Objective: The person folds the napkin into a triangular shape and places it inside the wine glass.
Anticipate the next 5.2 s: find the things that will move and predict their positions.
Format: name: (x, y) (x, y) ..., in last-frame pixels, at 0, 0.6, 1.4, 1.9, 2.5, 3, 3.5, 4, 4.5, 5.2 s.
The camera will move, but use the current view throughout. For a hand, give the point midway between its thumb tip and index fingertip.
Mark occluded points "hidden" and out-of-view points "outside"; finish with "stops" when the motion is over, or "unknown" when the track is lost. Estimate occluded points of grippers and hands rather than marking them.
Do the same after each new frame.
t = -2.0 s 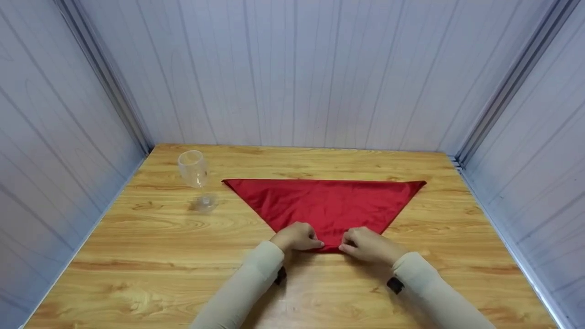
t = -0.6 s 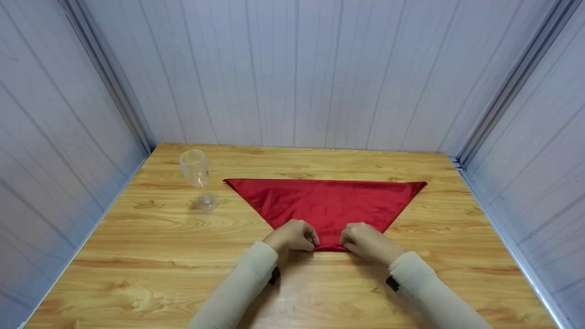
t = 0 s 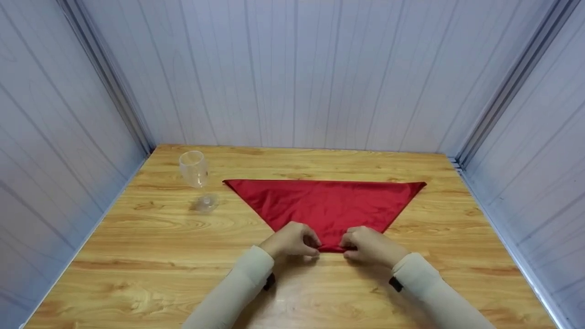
left hand: (315, 249) (313, 251) (313, 243) (312, 242) (311, 241) (309, 240) (308, 240) (316, 245) stops

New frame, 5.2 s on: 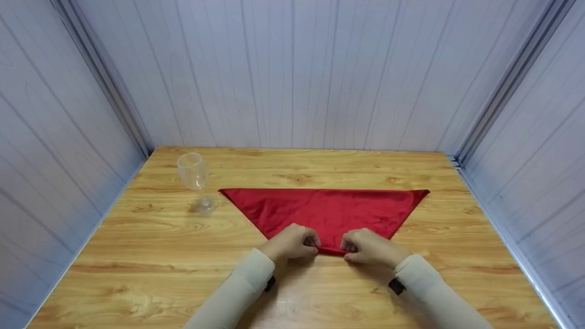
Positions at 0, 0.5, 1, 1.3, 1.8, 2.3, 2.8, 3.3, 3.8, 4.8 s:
right hand: (340, 254) (341, 251) (340, 248) (340, 244) (339, 241) (343, 241) (346, 242) (345, 250) stops

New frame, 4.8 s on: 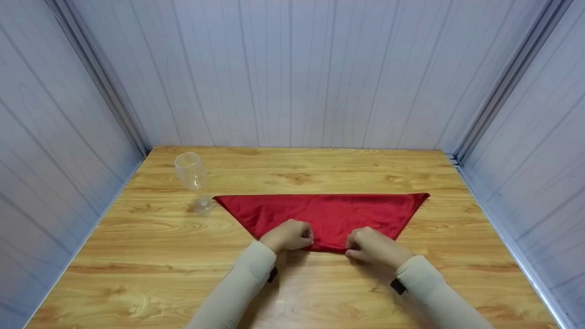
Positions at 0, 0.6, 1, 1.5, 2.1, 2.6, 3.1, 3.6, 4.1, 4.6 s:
right hand: (344, 253) (344, 245) (344, 241) (345, 242) (349, 243) (348, 243) (347, 251) stops

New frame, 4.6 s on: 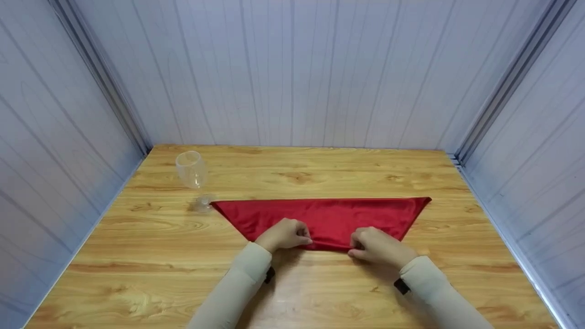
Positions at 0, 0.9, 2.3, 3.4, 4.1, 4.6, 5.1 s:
right hand: (348, 252) (347, 244) (350, 240) (347, 248) (348, 255) stops

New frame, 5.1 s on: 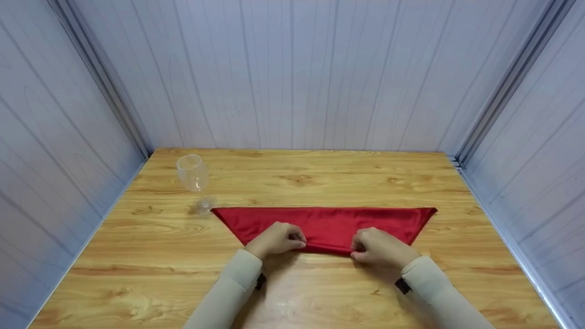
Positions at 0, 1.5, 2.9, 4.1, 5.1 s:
right hand: (350, 254) (347, 243) (352, 241) (351, 249) (354, 249)

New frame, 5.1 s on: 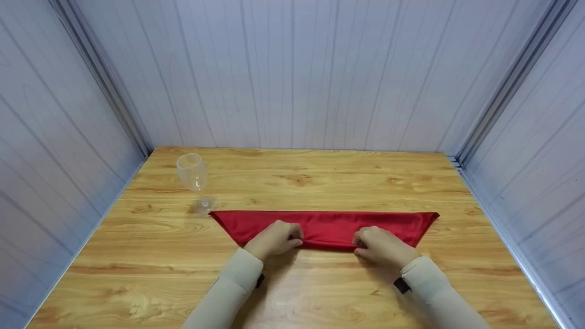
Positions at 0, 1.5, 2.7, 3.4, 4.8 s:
right hand: (353, 249) (349, 237) (354, 239) (351, 247) (352, 248)

